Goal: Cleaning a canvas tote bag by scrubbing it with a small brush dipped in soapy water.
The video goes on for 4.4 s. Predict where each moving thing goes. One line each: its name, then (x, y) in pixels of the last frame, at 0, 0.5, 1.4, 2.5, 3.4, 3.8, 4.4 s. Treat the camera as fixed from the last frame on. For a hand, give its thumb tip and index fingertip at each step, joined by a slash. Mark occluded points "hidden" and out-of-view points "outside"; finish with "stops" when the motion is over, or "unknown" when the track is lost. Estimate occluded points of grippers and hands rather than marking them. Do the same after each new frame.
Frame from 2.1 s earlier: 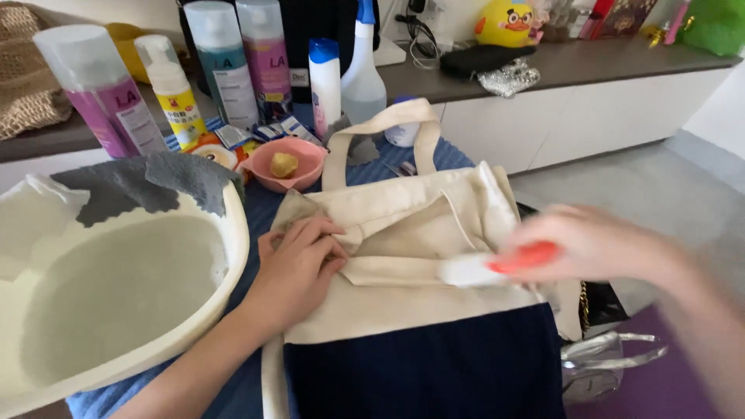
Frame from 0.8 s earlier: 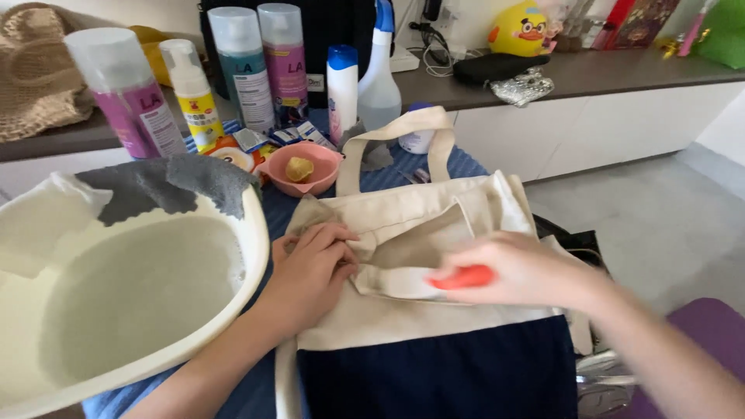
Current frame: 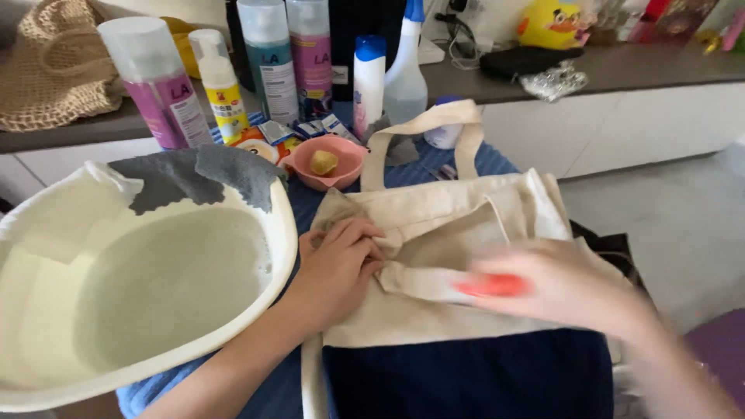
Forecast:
white scrub brush with red handle: (463, 286) (464, 288) (586, 320) (494, 267) (449, 230) (271, 246) (144, 242)
cream and navy canvas tote bag: (454, 314) (452, 316) (454, 318) (461, 333) (445, 322) (438, 331) (430, 333)
left hand: (373, 263)/(374, 268) (367, 263)/(375, 269) (372, 261)/(375, 272) (352, 325)/(362, 311) (351, 336)/(346, 335) (362, 360)/(346, 337) (356, 368)/(341, 336)
right hand: (479, 301)/(476, 292) (481, 301)/(487, 299) (598, 344)/(580, 325) (490, 304)/(469, 277) (447, 273)/(473, 240) (297, 261)/(276, 238) (153, 247)/(154, 232)

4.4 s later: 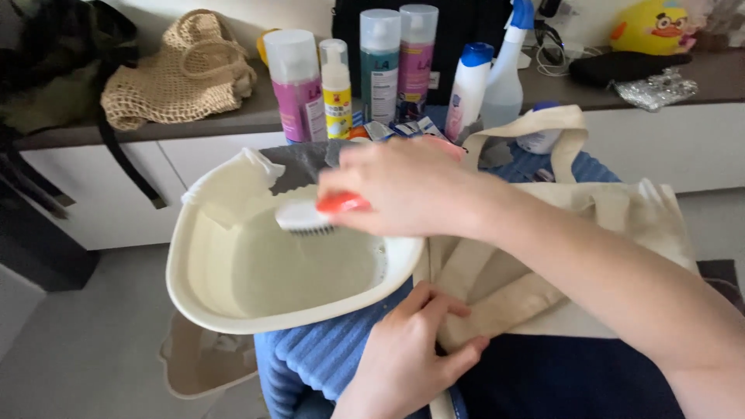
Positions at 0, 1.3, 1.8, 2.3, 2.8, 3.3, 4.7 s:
white scrub brush with red handle: (321, 211) (552, 288) (541, 290) (507, 309) (499, 314) (520, 311) (511, 309)
left hand: (482, 343)/(463, 314) (480, 351)/(459, 311) (476, 353)/(455, 320) (456, 334)/(452, 317) (451, 338)/(450, 321) (448, 337)/(442, 325) (442, 339)/(436, 329)
right hand: (331, 215)/(324, 205) (560, 288)/(546, 277) (537, 286)/(593, 280) (510, 311)/(568, 308) (501, 319)/(562, 319) (519, 288)/(559, 311) (512, 290)/(564, 316)

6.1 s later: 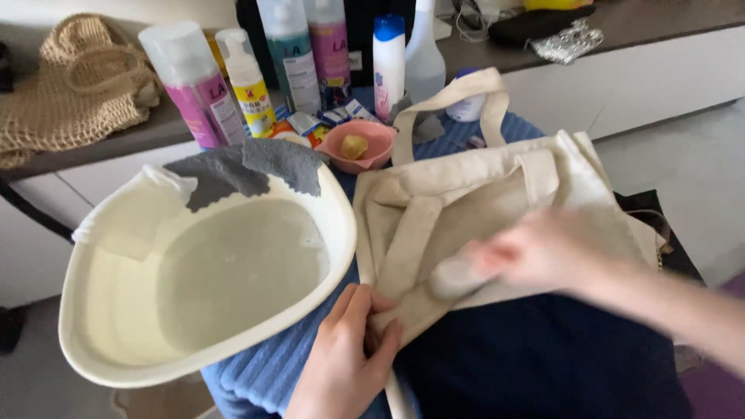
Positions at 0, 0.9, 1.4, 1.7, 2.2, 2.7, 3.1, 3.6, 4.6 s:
white scrub brush with red handle: (473, 268) (495, 268) (516, 277) (448, 314) (531, 223) (511, 234) (480, 257) (451, 297) (491, 258)
cream and navy canvas tote bag: (501, 291) (505, 293) (492, 292) (488, 286) (482, 287) (484, 288) (484, 284) (487, 282) (492, 286)
right hand: (473, 258)/(529, 276) (497, 261)/(522, 291) (505, 312)/(529, 305) (449, 318)/(485, 324) (493, 229)/(556, 272) (504, 244)/(535, 277) (480, 263)/(524, 281) (460, 302)/(502, 307) (515, 281)/(548, 301)

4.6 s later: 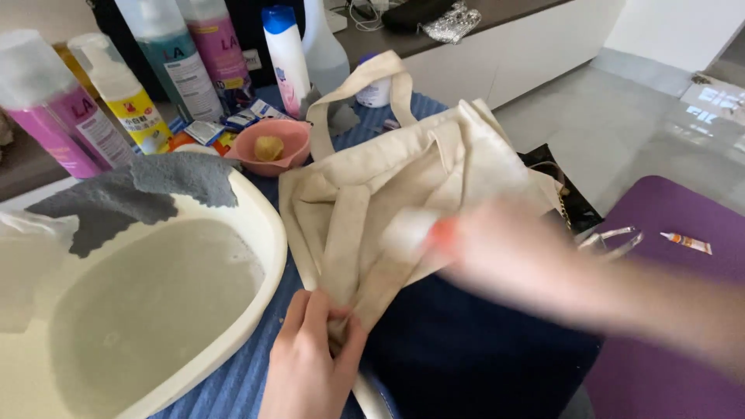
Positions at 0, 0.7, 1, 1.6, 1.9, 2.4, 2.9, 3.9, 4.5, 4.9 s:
white scrub brush with red handle: (426, 234) (466, 190) (441, 235) (415, 266) (455, 205) (465, 190) (155, 274) (80, 210) (118, 241) (130, 273)
cream and navy canvas tote bag: (433, 261) (435, 263) (435, 258) (438, 259) (438, 254) (436, 259) (435, 260) (435, 248) (435, 245) (452, 238)
left hand: (354, 325)/(343, 326) (352, 325)/(342, 328) (354, 328)/(342, 332) (355, 328)/(342, 328) (354, 327)/(342, 324) (353, 325)/(341, 326) (353, 326)/(339, 323) (353, 320)/(337, 319) (356, 318)/(338, 315) (356, 315)/(338, 298)
right hand: (452, 250)/(483, 261) (466, 206)/(500, 230) (438, 243)/(476, 266) (438, 275)/(462, 280) (449, 230)/(489, 250) (461, 195)/(495, 218) (171, 270)/(196, 249) (145, 222)/(131, 217) (147, 248)/(141, 228) (155, 268)/(159, 269)

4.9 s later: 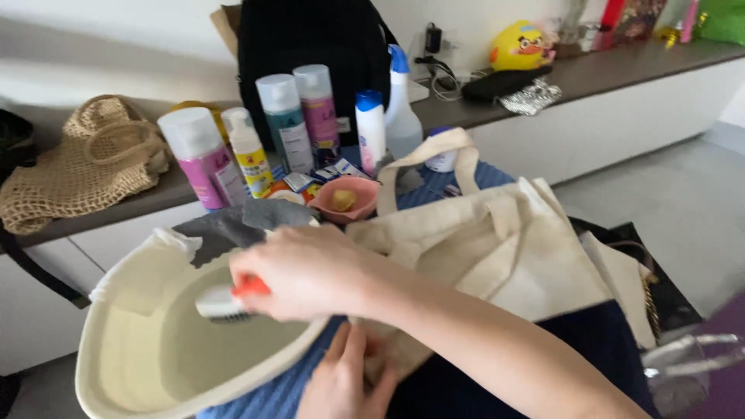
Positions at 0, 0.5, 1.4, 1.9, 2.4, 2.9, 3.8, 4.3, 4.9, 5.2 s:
white scrub brush with red handle: (233, 297) (467, 187) (520, 246) (469, 214) (479, 180) (497, 153) (467, 225) (483, 290) (516, 264) (500, 292)
cream and navy canvas tote bag: (495, 314) (493, 323) (500, 317) (491, 315) (495, 312) (495, 301) (490, 316) (488, 321) (485, 328) (485, 331)
left hand: (392, 369)/(379, 348) (501, 286)/(463, 275) (437, 236)/(431, 246) (413, 228)/(412, 233) (432, 221)/(444, 229) (445, 206)/(460, 225) (435, 304)/(430, 289) (451, 334)/(432, 323) (443, 340)/(436, 330) (442, 345)/(434, 316)
right hand: (249, 296)/(250, 296) (495, 195)/(472, 190) (533, 271)/(516, 241) (479, 227)/(473, 221) (484, 209)/(484, 196) (495, 177)/(494, 182) (476, 244)/(481, 230) (510, 313)/(493, 298) (520, 289)/(512, 281) (505, 303)/(491, 297)

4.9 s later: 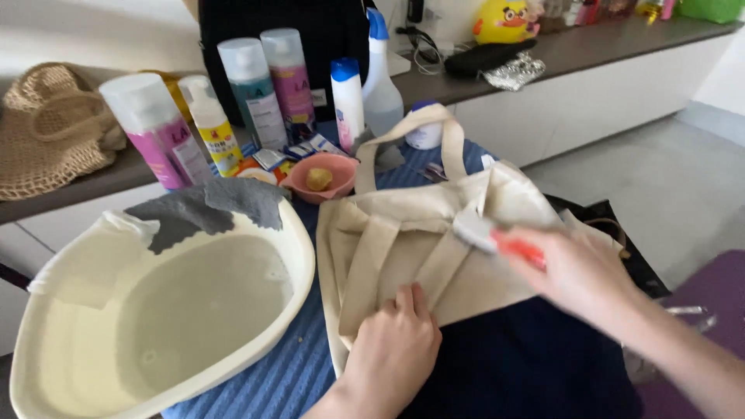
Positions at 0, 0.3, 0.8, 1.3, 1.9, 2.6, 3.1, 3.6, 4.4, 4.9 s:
white scrub brush with red handle: (496, 240) (480, 268) (490, 221) (468, 272) (492, 223) (489, 219) (467, 276) (493, 228) (479, 250) (472, 290)
left hand: (421, 319)/(413, 309) (420, 323)/(412, 294) (420, 323)/(412, 314) (423, 327)/(414, 318) (422, 327)/(412, 315) (430, 330)/(408, 298) (428, 329)/(411, 315) (430, 332)/(412, 316) (430, 325)/(411, 313) (424, 326)/(408, 301)
right hand: (500, 265)/(491, 257) (484, 280)/(470, 274) (495, 241)/(486, 235) (472, 286)/(469, 289) (496, 248)/(486, 240) (497, 249)/(484, 237) (476, 288)/(466, 284) (491, 262)/(482, 256) (483, 264)/(477, 261) (476, 299)/(464, 298)

